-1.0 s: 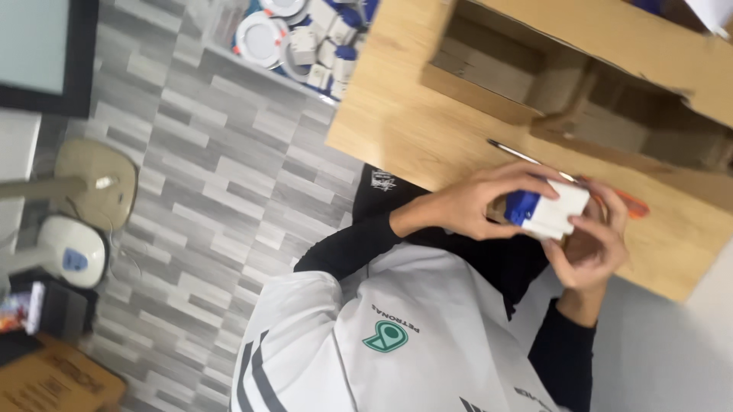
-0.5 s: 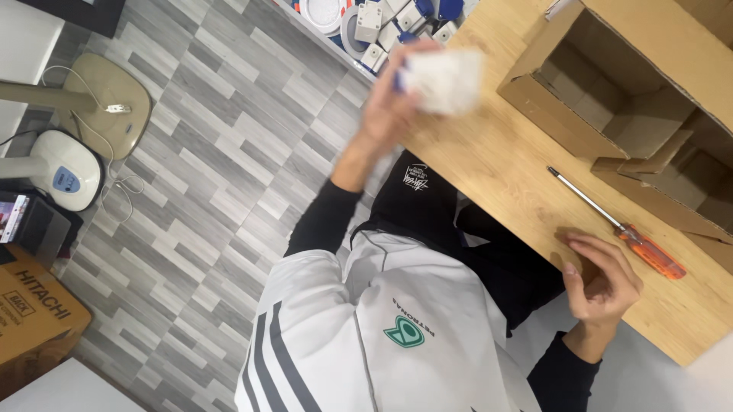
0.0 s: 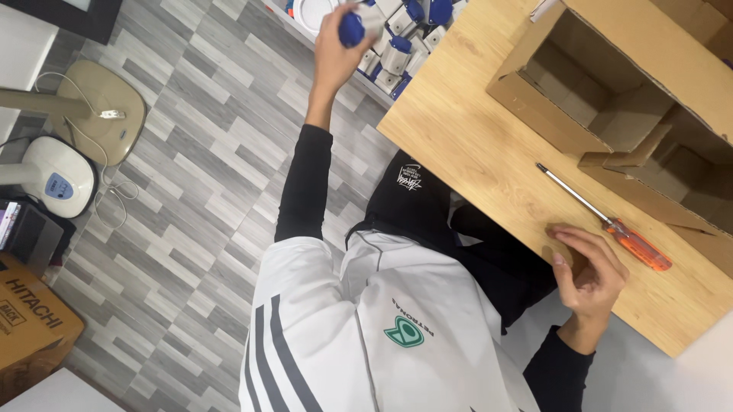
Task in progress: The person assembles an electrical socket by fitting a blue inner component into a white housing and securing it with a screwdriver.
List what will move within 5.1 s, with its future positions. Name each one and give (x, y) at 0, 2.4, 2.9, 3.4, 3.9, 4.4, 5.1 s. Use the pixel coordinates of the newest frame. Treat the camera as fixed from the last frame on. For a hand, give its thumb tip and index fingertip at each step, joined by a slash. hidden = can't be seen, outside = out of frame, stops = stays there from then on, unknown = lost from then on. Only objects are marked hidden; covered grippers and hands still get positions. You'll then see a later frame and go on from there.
blue socket insert with lid: hidden hidden hidden hidden (597, 264) (589, 249) (600, 246)
right hand: (557, 248)/(558, 238) (585, 261)/(586, 249) (580, 260)/(584, 248) outside outside outside outside

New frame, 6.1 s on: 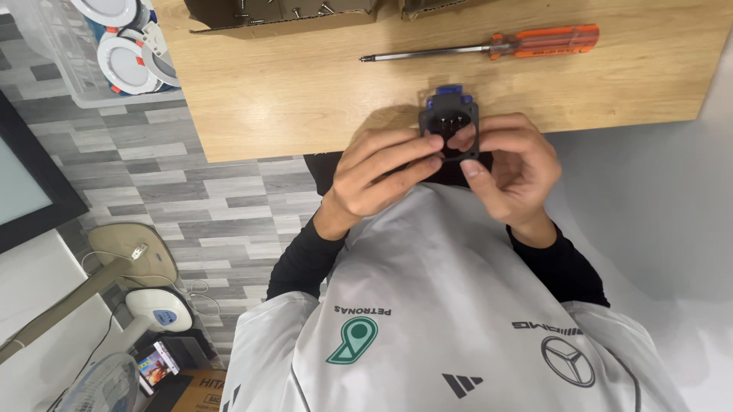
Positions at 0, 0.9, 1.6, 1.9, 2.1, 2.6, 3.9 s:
black gasket frame: (450, 130) (453, 112) (451, 112) (451, 112) (451, 113) (451, 113) (453, 120)
left hand: (436, 152)/(445, 161) (437, 130)/(444, 132) (437, 130)/(442, 130) (437, 131)/(443, 131) (439, 131)/(445, 131) (440, 132)/(445, 134) (453, 155)/(439, 135)
right hand: (466, 156)/(477, 138) (465, 127)/(467, 131) (463, 130)/(463, 130) (463, 131)/(463, 132) (465, 130)/(465, 131) (462, 124)/(464, 123) (476, 128)/(474, 129)

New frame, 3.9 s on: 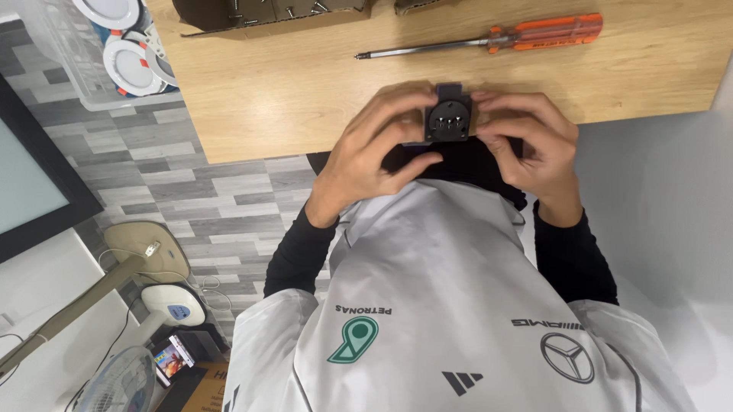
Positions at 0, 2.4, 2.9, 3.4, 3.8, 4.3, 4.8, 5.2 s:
blue socket insert with lid: (448, 117) (410, 133) (357, 141) (419, 150) (433, 134) (435, 128) (433, 124) (435, 119)
black gasket frame: (448, 114) (416, 133) (363, 140) hidden hidden hidden hidden hidden
white socket housing: hidden hidden (476, 103) (442, 111) (421, 134) (424, 128) (428, 127) (431, 121)
left hand: (448, 150)/(433, 131) (427, 156)/(406, 92) (376, 159)/(349, 99) (431, 183)/(412, 137) (440, 168)/(437, 123) (442, 162)/(441, 118) (446, 172)/(440, 116) (462, 152)/(446, 117)

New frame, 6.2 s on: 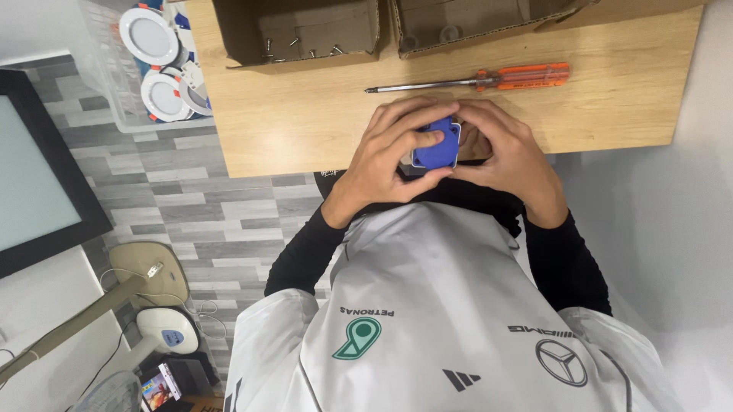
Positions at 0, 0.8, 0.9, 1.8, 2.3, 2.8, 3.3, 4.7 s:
blue socket insert with lid: (435, 144) (437, 148) (437, 148) (437, 148) (435, 148) (420, 139) (424, 146) (456, 183)
white socket housing: (431, 149) (435, 152) (435, 152) (435, 152) (434, 151) (419, 140) (426, 143) (455, 150)
small white cable gland: (450, 33) (450, 33) (450, 33) (471, 51) (495, 150) (488, 140) (461, 143) hidden
left hand: (456, 171)/(448, 138) (408, 84)/(428, 81) (409, 94)/(429, 91) (409, 94)/(425, 89) (469, 181)/(424, 142) (419, 161)/(433, 122) (431, 165)/(435, 135) (459, 193)/(476, 198)
right hand: (435, 169)/(448, 109) (502, 30)/(492, 6) (480, 36)/(476, 19) (476, 62)/(457, 52) (492, 160)/(501, 144) (488, 147)/(493, 127) (469, 145)/(465, 130) (501, 149)/(474, 154)

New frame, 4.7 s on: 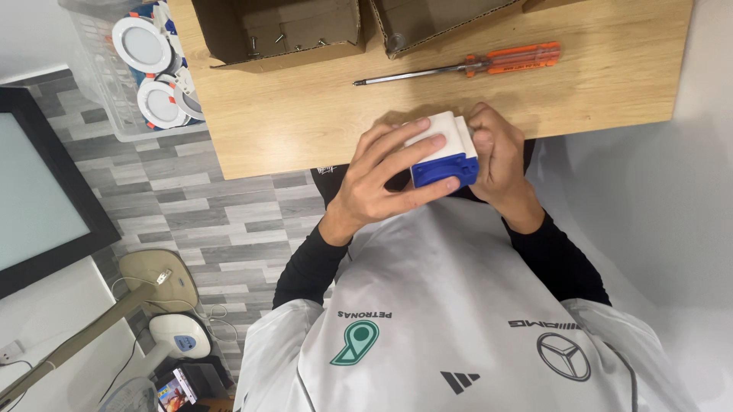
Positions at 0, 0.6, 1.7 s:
blue socket insert with lid: (444, 172) (438, 142) (432, 119)
white socket housing: (442, 138) (437, 137) (421, 117)
orange-handled screwdriver: (459, 68) (459, 68) (494, 46)
left hand: (446, 181)/(463, 186) (436, 157)/(440, 133) (419, 130)/(438, 110)
right hand: (489, 135)/(464, 142) (506, 76)/(536, 37) (608, 85)/(553, 39)

